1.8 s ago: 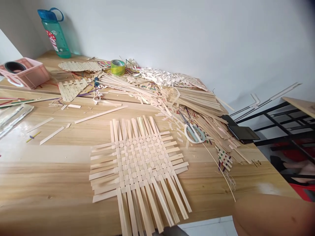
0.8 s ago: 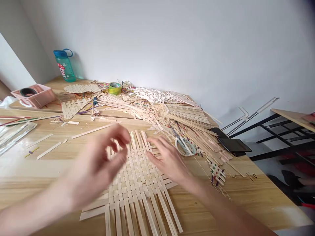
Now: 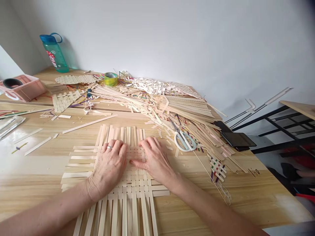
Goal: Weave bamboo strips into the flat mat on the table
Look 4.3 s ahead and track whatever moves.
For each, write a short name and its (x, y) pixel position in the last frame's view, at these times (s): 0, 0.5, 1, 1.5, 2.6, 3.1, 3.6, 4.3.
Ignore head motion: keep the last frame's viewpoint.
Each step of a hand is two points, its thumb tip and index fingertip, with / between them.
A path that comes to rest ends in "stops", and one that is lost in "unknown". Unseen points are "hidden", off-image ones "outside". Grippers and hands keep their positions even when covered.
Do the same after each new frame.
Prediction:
left hand: (121, 153)/(125, 152) (122, 153)/(127, 151) (120, 154)/(127, 153) (121, 153)/(127, 152) (106, 152)/(112, 151) stops
right hand: (131, 161)/(138, 151) (129, 161)/(137, 150) (129, 157)/(139, 150) (128, 161)/(138, 151) (116, 159)/(119, 149) stops

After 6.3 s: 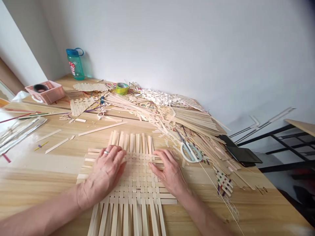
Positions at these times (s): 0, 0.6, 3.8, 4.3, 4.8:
woven bamboo mat: (129, 174) (137, 164) hidden (129, 182) (129, 182)
long flat bamboo strip: hidden hidden (211, 105) (144, 128) (134, 146)
left hand: (121, 159)/(125, 155) (108, 141)/(107, 138) unknown
right hand: (151, 161)/(153, 155) (167, 150)/(167, 153) (223, 115)/(218, 115) (161, 135)/(159, 132) (144, 147)/(141, 149)

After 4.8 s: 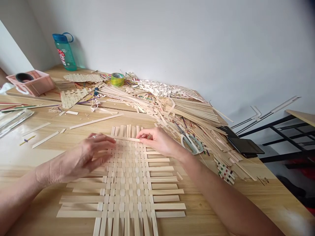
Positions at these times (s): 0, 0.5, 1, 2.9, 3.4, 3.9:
long flat bamboo strip: (129, 139) (122, 138) (123, 134) (139, 126) (142, 134) (117, 125)
right hand: (140, 140)/(136, 142) (137, 138)/(132, 139) (147, 133)/(147, 137) (145, 123)/(140, 126) (131, 140)/(124, 136) (132, 140)/(131, 132)

